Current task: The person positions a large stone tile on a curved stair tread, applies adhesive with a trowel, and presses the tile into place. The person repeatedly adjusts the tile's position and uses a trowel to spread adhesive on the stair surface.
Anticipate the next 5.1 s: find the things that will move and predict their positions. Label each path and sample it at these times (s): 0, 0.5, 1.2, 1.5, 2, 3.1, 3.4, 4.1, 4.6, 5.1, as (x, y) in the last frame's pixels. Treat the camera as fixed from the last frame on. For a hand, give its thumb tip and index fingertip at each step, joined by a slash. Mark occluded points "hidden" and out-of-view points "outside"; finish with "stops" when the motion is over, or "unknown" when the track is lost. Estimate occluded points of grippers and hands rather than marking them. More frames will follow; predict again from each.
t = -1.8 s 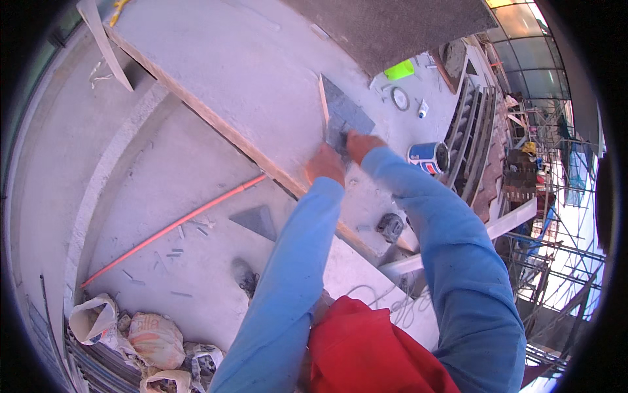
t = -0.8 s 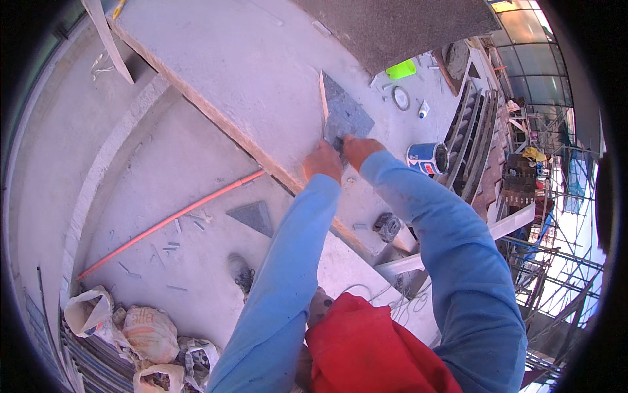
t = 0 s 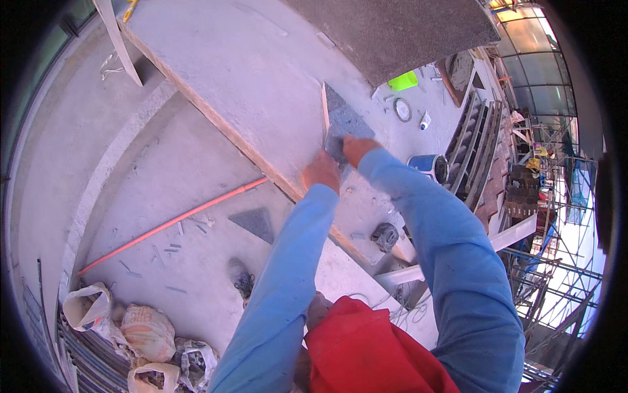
wide-blade putty knife: (334, 146) (333, 145) (333, 146) (334, 147) (329, 148) (331, 147) (328, 147) (309, 176) (337, 233) (448, 158)
narrow putty knife: (341, 142) (340, 141) (343, 144) (341, 157) (333, 142) (331, 122) (335, 126) (347, 146) (426, 214) (450, 215)
left hand: (335, 164)/(323, 162) (337, 163)/(323, 162) (331, 164)/(320, 162) (336, 161)/(323, 162) (331, 163)/(325, 162) (335, 163)/(322, 163) (331, 162)/(317, 163) (313, 195)/(291, 191) (349, 263)/(327, 250) (462, 220)/(436, 200)
right hand: (350, 149)/(352, 147) (349, 149)/(350, 148) (347, 155)/(351, 154) (351, 158)/(355, 156) (342, 153)/(343, 151) (341, 134)/(342, 133) (345, 130)/(346, 128) (349, 150)/(356, 155) (428, 197)/(420, 203) (460, 192)/(451, 191)

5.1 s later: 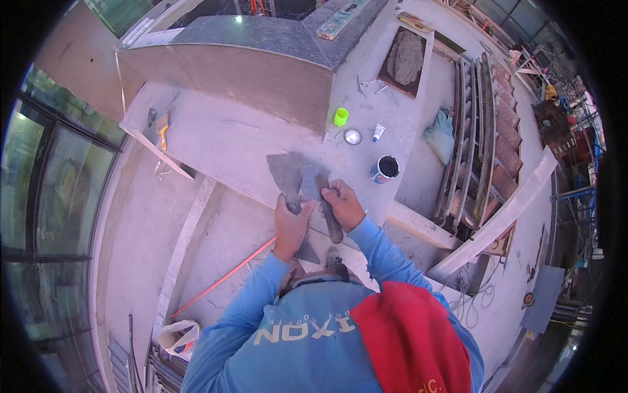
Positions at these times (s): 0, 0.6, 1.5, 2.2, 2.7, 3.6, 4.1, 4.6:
wide-blade putty knife: (289, 185) (259, 165) (349, 182) (329, 161) (307, 180) (274, 237) (349, 187) (369, 172)
narrow putty knife: (327, 202) (327, 207) (369, 157) (382, 146) (342, 168) (387, 207) (391, 162) (390, 168)
left hand: (311, 204)/(299, 201) (271, 177)/(271, 178) (348, 188)/(344, 178) (329, 177)/(316, 165) (316, 194)/(308, 185) (284, 245)/(278, 247) (358, 193)/(353, 196) (382, 175)/(377, 177)
right hand: (324, 190)/(324, 191) (316, 218)/(322, 205) (362, 173)/(366, 142) (388, 155)/(376, 145) (338, 176)/(326, 164) (392, 212)/(392, 206) (399, 163)/(400, 165) (396, 174)/(397, 171)

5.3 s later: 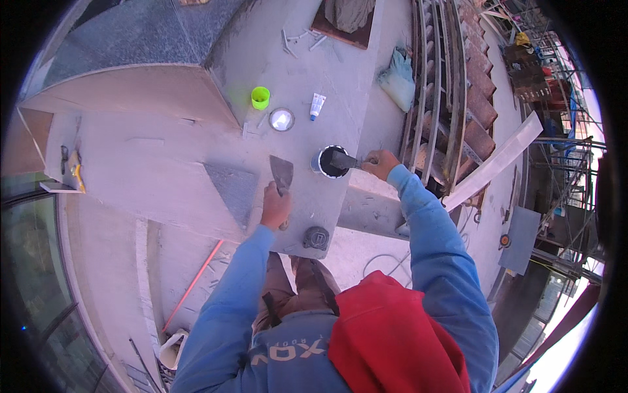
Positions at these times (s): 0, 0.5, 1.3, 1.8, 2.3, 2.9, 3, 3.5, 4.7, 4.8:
wide-blade putty knife: (282, 180) (332, 197) (275, 198) (225, 221) (242, 227) (262, 216) (277, 205) (345, 197) (397, 230) (396, 230)
narrow putty knife: (353, 162) (395, 175) (382, 169) (329, 154) (331, 155) (364, 156) (376, 158) (416, 188) (423, 169) (423, 172)
left hand: (286, 191)/(282, 189) (314, 214)/(313, 196) (262, 229)/(261, 203) (217, 244)/(215, 224) (234, 248)/(232, 230) (254, 237)/(251, 222) (268, 224)/(261, 212) (329, 208)/(327, 199) (377, 261)/(382, 239) (374, 260)/(378, 237)
right hand: (362, 167)/(369, 163) (400, 190)/(404, 170) (381, 180)/(379, 168) (333, 157)/(333, 157) (335, 163)/(336, 155) (375, 165)/(378, 160) (391, 168)/(392, 160) (428, 204)/(428, 183) (412, 239)/(404, 191) (410, 243)/(401, 196)

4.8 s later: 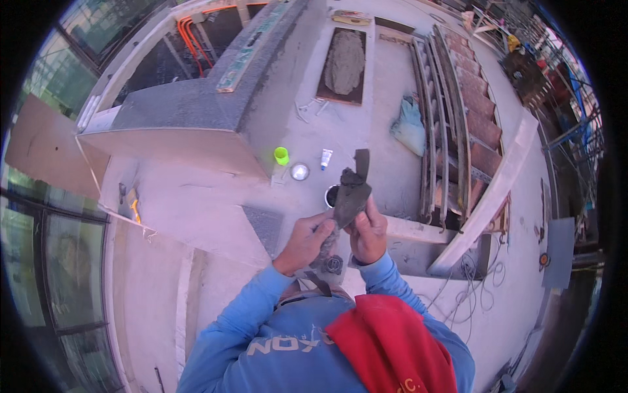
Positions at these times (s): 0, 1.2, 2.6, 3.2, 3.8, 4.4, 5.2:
wide-blade putty knife: (347, 205) (249, 240) (303, 193) (305, 188) (288, 196) (264, 190) (226, 228)
narrow putty knife: (362, 167) (340, 188) (375, 184) (337, 206) (313, 193) (299, 201) (236, 238)
left hand: (330, 222)/(341, 216) (247, 253)/(246, 246) (301, 222)/(295, 192) (303, 217)/(305, 198) (286, 217)/(284, 206) (268, 208)/(266, 207) (237, 239)/(233, 236)
right hand: (361, 214)/(357, 189) (342, 191)/(345, 186) (393, 197)/(385, 178) (351, 227)/(347, 198) (307, 213)/(318, 190) (297, 219)/(303, 209) (319, 148)/(327, 148)

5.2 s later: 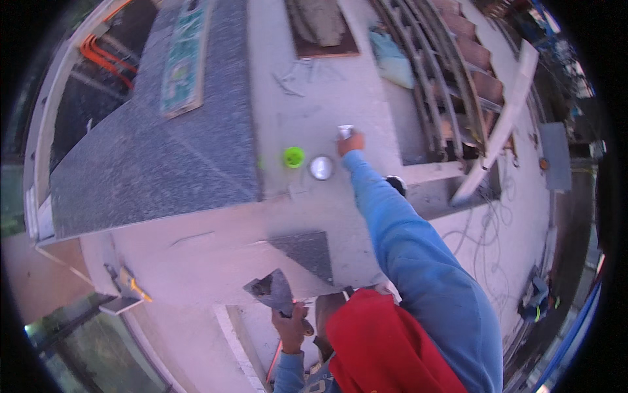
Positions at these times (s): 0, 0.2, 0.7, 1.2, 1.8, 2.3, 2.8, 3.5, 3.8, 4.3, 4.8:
wide-blade putty knife: (276, 296) (265, 298) (260, 279) (258, 277) (249, 280) (258, 277) (249, 290) (82, 239) (89, 243) (90, 241) (156, 303)
narrow putty knife: (299, 306) (284, 314) (281, 300) (284, 299) (280, 305) (293, 302) (292, 308) (121, 240) (125, 239) (126, 241) (206, 306)
left hand: (300, 304)/(289, 300) (289, 303)/(279, 302) (284, 287)/(274, 284) (281, 285)/(271, 281) (273, 288)/(262, 282) (285, 284)/(275, 280) (272, 289)/(263, 289) (97, 223)/(89, 237) (98, 225)/(92, 233) (100, 224)/(95, 232) (173, 292)/(169, 293)
right hand: (337, 132)/(346, 129) (330, 140)/(333, 118) (269, 244)/(252, 190) (271, 231)/(256, 191) (273, 235)/(249, 187) (264, 238)/(235, 186) (249, 246)/(231, 187) (255, 213)/(240, 173) (258, 207)/(242, 173) (257, 194)/(244, 177) (250, 210)/(237, 183)

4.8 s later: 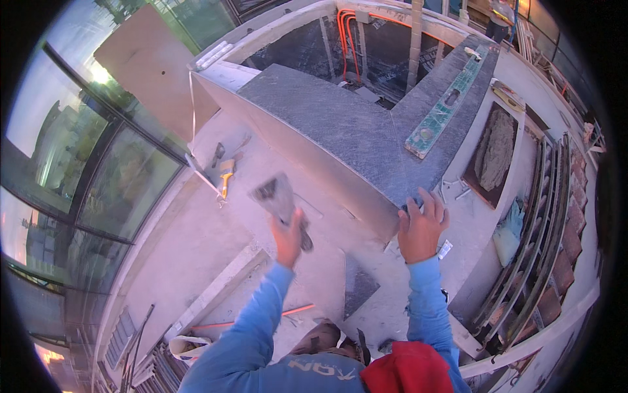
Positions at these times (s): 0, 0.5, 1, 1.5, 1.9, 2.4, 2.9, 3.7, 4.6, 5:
wide-blade putty knife: (279, 200) (344, 242) (360, 171) (392, 139) (392, 138) (401, 145) (411, 150) (351, 215) (363, 295) (363, 292)
narrow putty knife: (302, 236) (351, 273) (341, 205) (376, 159) (376, 155) (387, 156) (396, 160) (334, 210) (358, 286) (357, 284)
large gray stone slab: (330, 124) (330, 124) (330, 124) (330, 124) (329, 113) (329, 118) (330, 118) (342, 129) (352, 146) (341, 139)
left hand: (300, 209)/(291, 206) (335, 259)/(344, 243) (256, 150)/(257, 139) (252, 109)/(253, 100) (249, 80)/(247, 86) (260, 81)/(252, 88) (260, 84)/(251, 91) (258, 84)/(252, 88) (249, 82)/(245, 87) (247, 83)/(248, 84)
right hand: (402, 219)/(409, 204) (335, 287)/(346, 262) (341, 202)/(348, 193) (374, 158)/(383, 151) (373, 156)/(381, 151) (381, 164)/(391, 158) (389, 169)/(399, 165) (329, 211)/(345, 207) (349, 285)/(354, 301) (351, 286)/(354, 304)

